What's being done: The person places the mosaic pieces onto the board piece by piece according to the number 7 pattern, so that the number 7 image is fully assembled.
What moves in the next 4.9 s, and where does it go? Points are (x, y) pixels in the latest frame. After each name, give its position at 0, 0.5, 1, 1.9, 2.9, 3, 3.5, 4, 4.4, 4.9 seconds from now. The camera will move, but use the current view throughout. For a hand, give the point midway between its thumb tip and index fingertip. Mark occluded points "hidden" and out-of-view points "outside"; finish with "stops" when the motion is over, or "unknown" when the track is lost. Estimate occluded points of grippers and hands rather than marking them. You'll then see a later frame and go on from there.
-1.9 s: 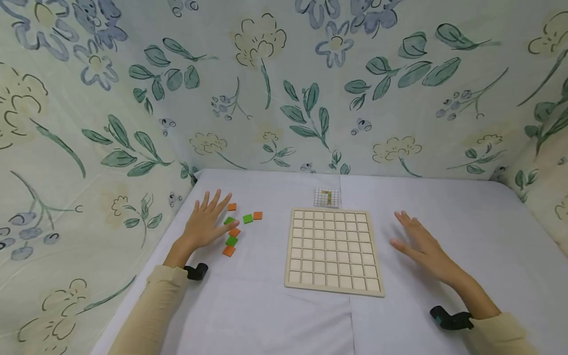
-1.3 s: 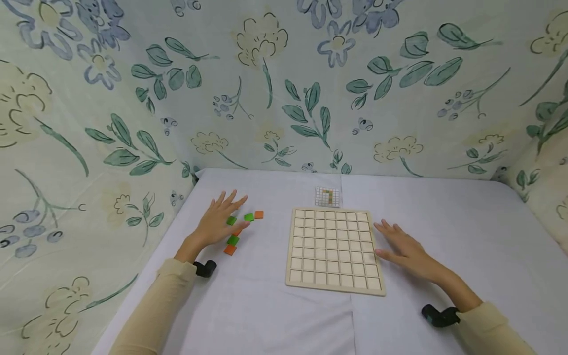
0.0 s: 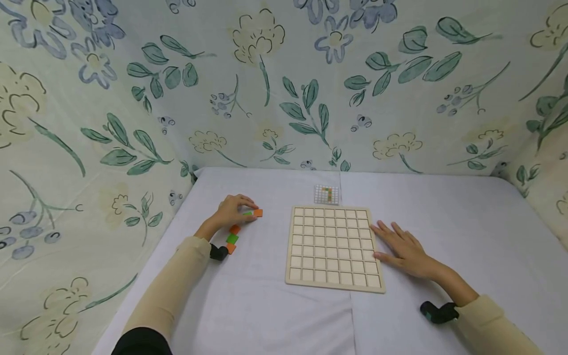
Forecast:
orange square mosaic tile: (258, 213) (259, 213) (257, 212) (291, 205) (318, 215) (318, 217) stops
left hand: (260, 214) (260, 215) (259, 214) (293, 207) (321, 216) (321, 217) (322, 220) (323, 221) (322, 219) (295, 200)

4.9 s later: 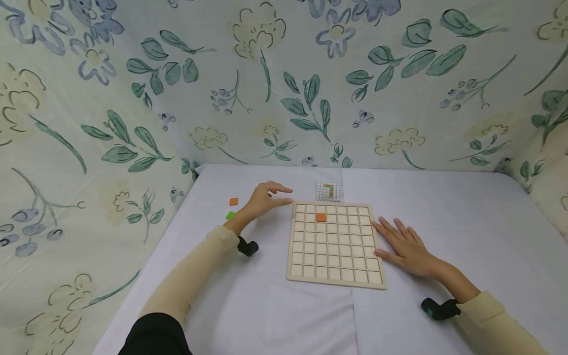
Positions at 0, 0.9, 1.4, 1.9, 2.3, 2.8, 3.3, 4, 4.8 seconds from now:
green square mosaic tile: (248, 211) (248, 211) (248, 211) (248, 211) (248, 211) (255, 204) (277, 199) (303, 201) (326, 209)
left hand: (296, 197) (253, 205) (250, 211) (251, 213) (250, 213) (258, 206) (280, 202) (307, 203) (331, 209)

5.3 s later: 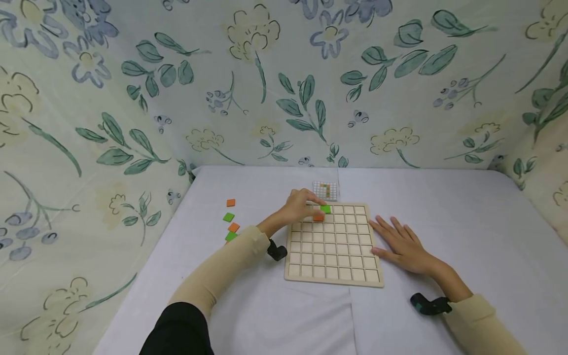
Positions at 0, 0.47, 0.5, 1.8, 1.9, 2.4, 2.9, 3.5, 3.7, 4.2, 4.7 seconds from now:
left hand: (330, 209) (332, 211) (332, 211) (334, 218) (334, 218) (332, 212) (296, 196) (252, 208) (243, 216) (234, 225) (236, 227)

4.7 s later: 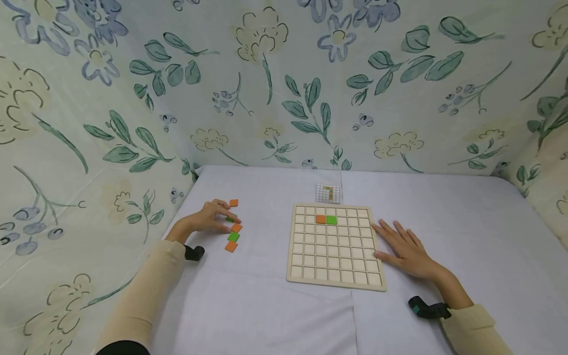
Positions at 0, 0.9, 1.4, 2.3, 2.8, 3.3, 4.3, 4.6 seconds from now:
orange square mosaic tile: (236, 228) (238, 226) (243, 217) (284, 205) (307, 203) (328, 207) (342, 219) (342, 219)
left hand: (238, 227) (239, 227) (246, 219) (287, 206) (311, 205) (332, 209) (348, 221) (347, 221)

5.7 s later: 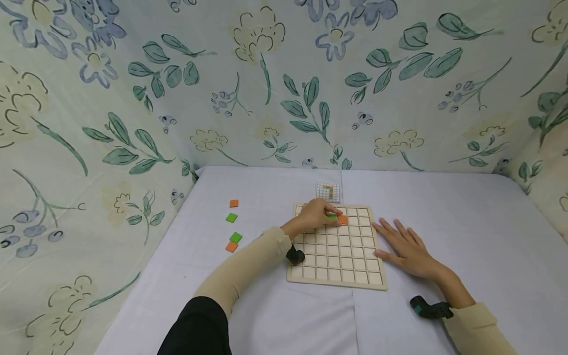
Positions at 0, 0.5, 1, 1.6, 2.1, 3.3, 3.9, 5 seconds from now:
green square mosaic tile: (232, 218) (232, 218) (232, 218) (232, 218) (232, 218) (231, 219) (233, 216) (268, 212)
left hand: (347, 219) (329, 202) (284, 190) (244, 204) (231, 215) (233, 219) (235, 217) (271, 215)

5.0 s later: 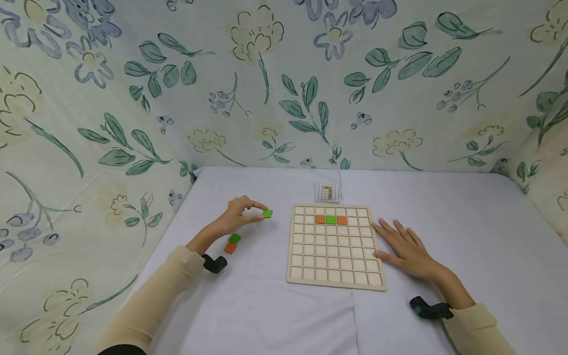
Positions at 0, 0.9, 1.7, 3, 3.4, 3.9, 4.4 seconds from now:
green square mosaic tile: (267, 213) (313, 214) (342, 220) (342, 229) stops
left hand: (270, 215) (317, 215) (346, 222) (347, 230) stops

